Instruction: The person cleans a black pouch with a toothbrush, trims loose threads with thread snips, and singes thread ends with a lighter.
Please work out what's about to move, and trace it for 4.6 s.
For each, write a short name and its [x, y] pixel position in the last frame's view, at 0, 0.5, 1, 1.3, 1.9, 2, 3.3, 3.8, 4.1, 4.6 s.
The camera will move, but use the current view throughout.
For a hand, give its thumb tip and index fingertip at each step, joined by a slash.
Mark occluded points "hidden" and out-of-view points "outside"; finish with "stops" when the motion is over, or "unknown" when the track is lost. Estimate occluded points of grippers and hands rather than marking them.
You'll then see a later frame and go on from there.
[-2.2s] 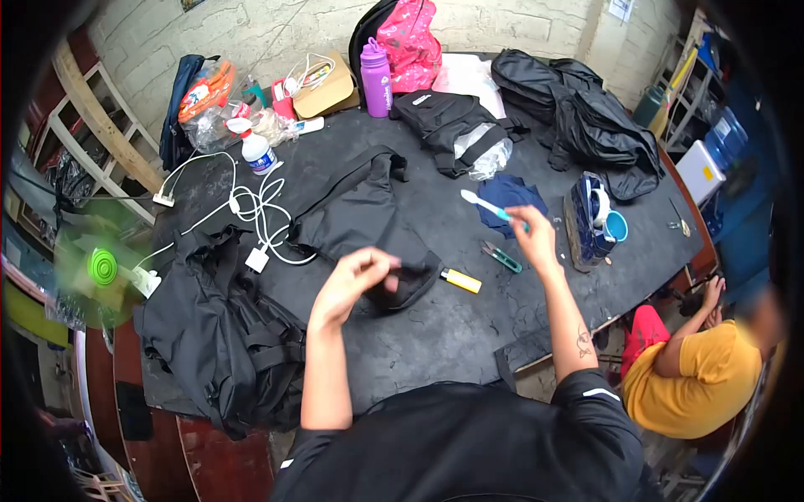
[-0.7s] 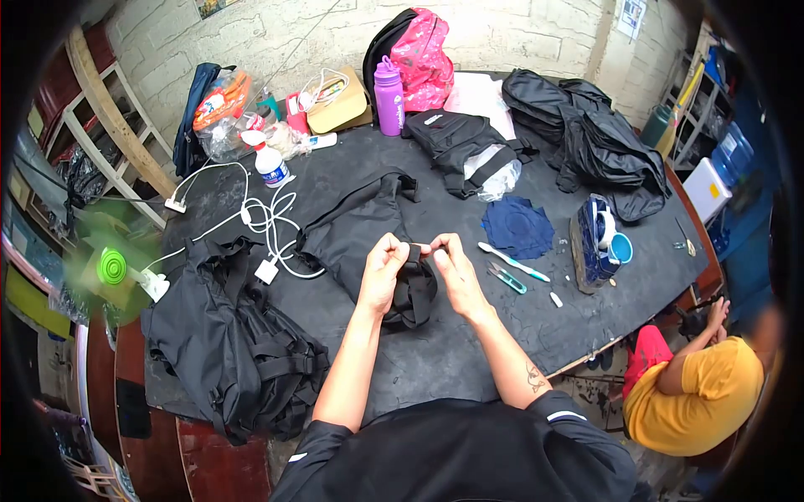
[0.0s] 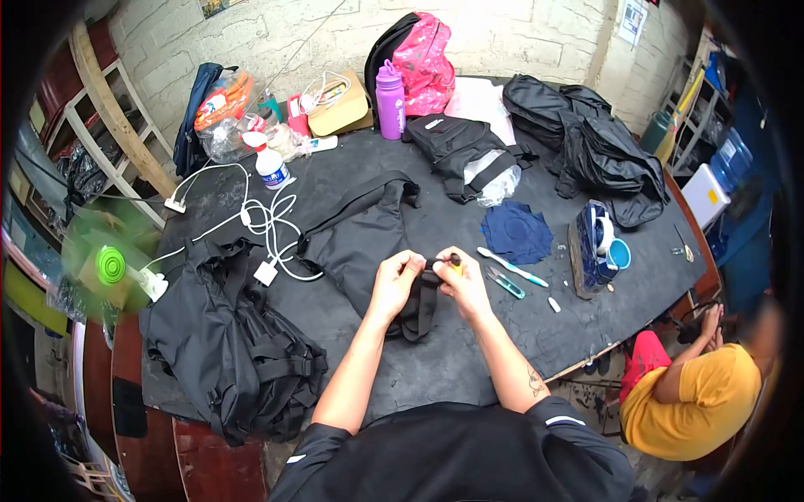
black pouch with straps: [362, 245] [362, 247] [366, 254] [369, 255] [375, 266] [379, 261] [189, 342] [211, 342] [214, 333] [201, 350]
yellow lighter: [452, 265] [449, 274] [475, 290] [482, 297] stops
left hand: [424, 261]/[423, 265] [434, 278]/[422, 278] [400, 337]/[402, 297] [396, 326]/[398, 309] [332, 304]/[324, 296] [336, 295]/[335, 293] [159, 382]/[143, 373] [234, 361]/[188, 303] [245, 364]/[202, 310] [316, 477]/[317, 426]
right hand: [434, 267]/[439, 265] [439, 270]/[454, 258] [463, 287]/[476, 282] [441, 327]/[427, 302] [446, 274]/[447, 254] [430, 282]/[435, 265] [428, 314]/[423, 308] [436, 296]/[434, 290] [459, 222]/[458, 219] [527, 171]/[520, 188]

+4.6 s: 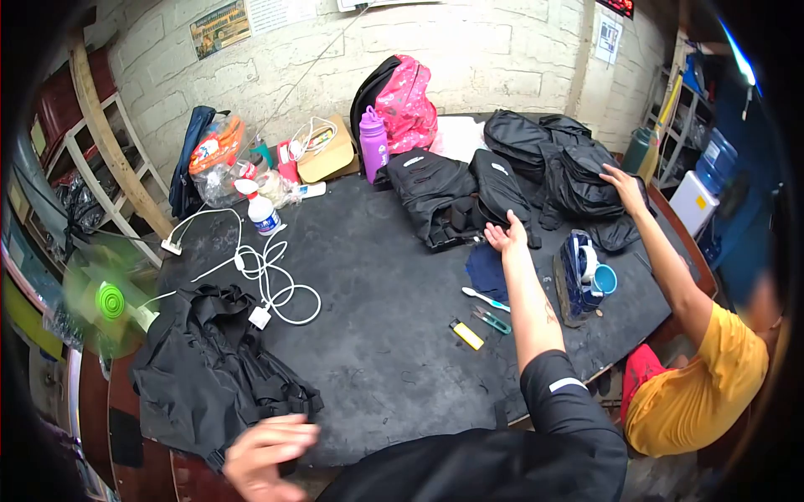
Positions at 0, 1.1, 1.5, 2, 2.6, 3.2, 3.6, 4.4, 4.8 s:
black Yamaha zip pouch: [502, 191] [398, 344] [382, 328] [376, 320] [380, 312] [377, 321] [366, 319] [365, 343] [367, 343]
white and teal toothbrush: [490, 300] [490, 300] [490, 300] [494, 303] [493, 312] [434, 349] [421, 329] [428, 355] [436, 355]
left hand: [303, 498]/[303, 454] [373, 267]/[370, 259] [372, 245]/[385, 239] [396, 251]/[392, 250] [370, 234]/[374, 232] [418, 270]/[415, 270] [384, 262]/[383, 255] [419, 290]/[416, 286] [402, 289]/[405, 301]
right hand: [508, 209]/[503, 225] [424, 285]/[388, 266] [448, 261]/[448, 244] [509, 310]/[513, 311] [506, 318]/[500, 296] [420, 319]/[427, 314] [436, 335]/[434, 330] [425, 361]/[422, 364] [435, 353]/[436, 361]

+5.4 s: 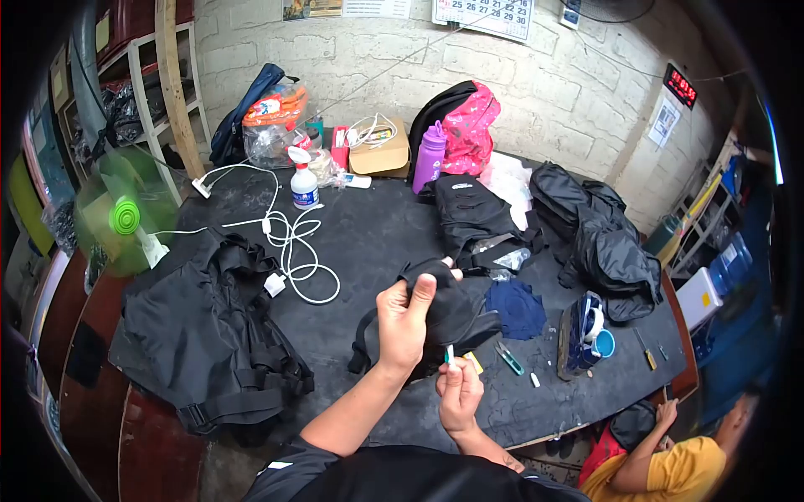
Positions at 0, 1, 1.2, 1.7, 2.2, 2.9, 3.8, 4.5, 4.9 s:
black Yamaha zip pouch: [440, 320] [445, 320] [449, 319] [444, 314] [419, 297] [410, 307] [425, 313] [431, 332] [427, 334]
white and teal toothbrush: [450, 355] [454, 349] [452, 353] [451, 344] [521, 303] [509, 332] [536, 279] [457, 282] [462, 317]
left hand: [433, 275]/[447, 267] [422, 284]/[440, 286] [430, 286]/[443, 284] [418, 277]/[432, 278] [421, 213]/[430, 210] [375, 203]/[412, 203] [394, 217]/[434, 210] [411, 224]/[445, 203] [396, 220]/[419, 198]
right hand: [453, 364]/[443, 369] [469, 346]/[457, 363] [455, 357]/[443, 366] [454, 343]/[463, 356] [513, 337]/[507, 335] [540, 314]/[543, 317] [562, 295]/[541, 290] [477, 316]/[471, 287] [493, 335]/[480, 314]

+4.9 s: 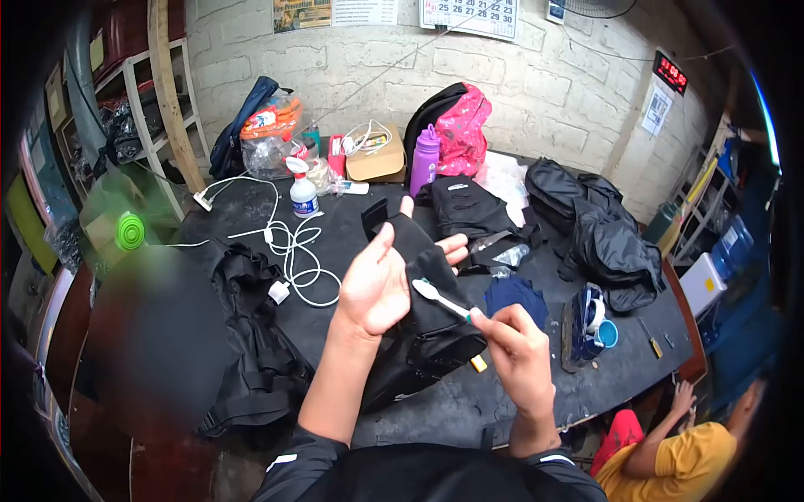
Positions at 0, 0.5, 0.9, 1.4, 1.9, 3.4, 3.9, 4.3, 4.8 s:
black Yamaha zip pouch: [425, 329] [423, 330] [426, 324] [421, 326] [419, 323] [431, 330] [436, 315] [445, 321] [439, 312]
white and teal toothbrush: [457, 310] [453, 309] [436, 283] [435, 276] [438, 283] [510, 260] [555, 265] [545, 253] [496, 277]
left hand: [389, 221]/[411, 199] [385, 222]/[410, 200] [392, 230]/[418, 205] [382, 225]/[409, 203] [376, 224]/[399, 201] [326, 267]/[360, 262] [298, 267]/[326, 258] [343, 288]/[361, 296] [359, 246]/[387, 228]
right hand: [490, 327]/[475, 306] [487, 334]/[472, 309] [468, 312]/[456, 292] [469, 308]/[456, 285] [469, 311]/[457, 290] [504, 268]/[474, 265] [537, 260]/[534, 274] [530, 248]/[524, 268] [495, 284]/[499, 290]

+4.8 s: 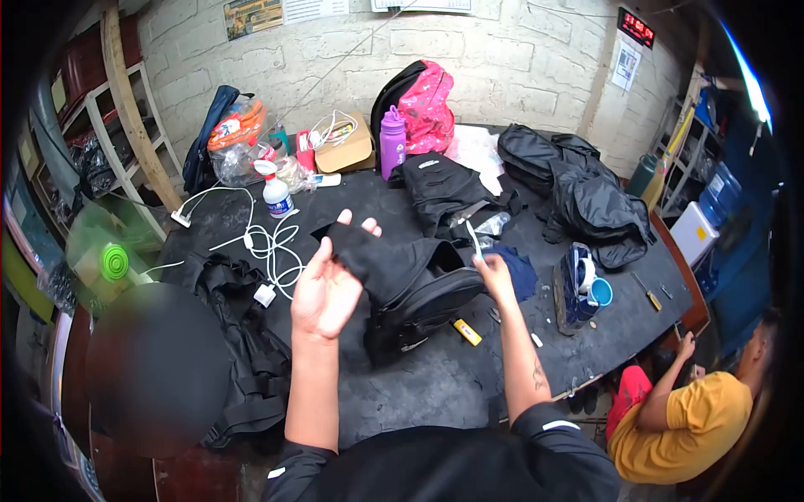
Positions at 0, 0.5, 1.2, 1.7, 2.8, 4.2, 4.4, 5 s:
black Yamaha zip pouch: [415, 291] [399, 306] [415, 321] [390, 335] [399, 320] [401, 296] [406, 290] [407, 280]
white and teal toothbrush: [477, 248] [510, 306] stops
left hand: [324, 236]/[350, 214] [358, 217]/[368, 199] [381, 287]/[364, 240] [432, 288]/[432, 270] [384, 257]/[379, 230] [297, 250]/[312, 238] [303, 254]/[321, 244] [329, 233]/[345, 228]
right hand: [477, 255]/[483, 261] [417, 294]/[426, 280] [456, 242]/[442, 256] [438, 276]/[428, 278] [387, 273]/[431, 224] [485, 232]/[472, 218] [483, 229]/[488, 218] [472, 214]/[491, 200]

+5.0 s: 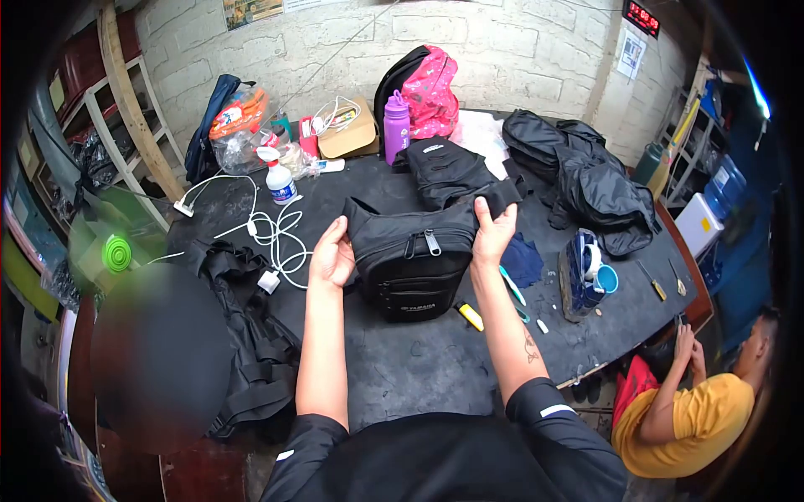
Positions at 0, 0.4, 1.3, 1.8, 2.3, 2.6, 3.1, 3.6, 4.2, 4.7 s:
black Yamaha zip pouch: [412, 264] [412, 271] [427, 267] [406, 315] [413, 334] [392, 316] [405, 329] [412, 334] [400, 331] [412, 327]
left hand: [333, 217]/[349, 212] [339, 222]/[365, 218] [431, 172]/[448, 183] [396, 222]/[379, 248] [383, 203]/[400, 246] [323, 210]/[342, 236] [407, 230]/[393, 249] [411, 218]/[421, 220] [324, 227]/[331, 218] [304, 261]/[305, 255]
right hand: [478, 197]/[497, 183] [471, 203]/[466, 200] [439, 216]/[489, 164] [469, 251]/[485, 194] [408, 270]/[416, 242] [514, 222]/[516, 214] [424, 261]/[431, 223] [411, 284]/[425, 214] [522, 232]/[539, 200] [509, 238]/[522, 228]

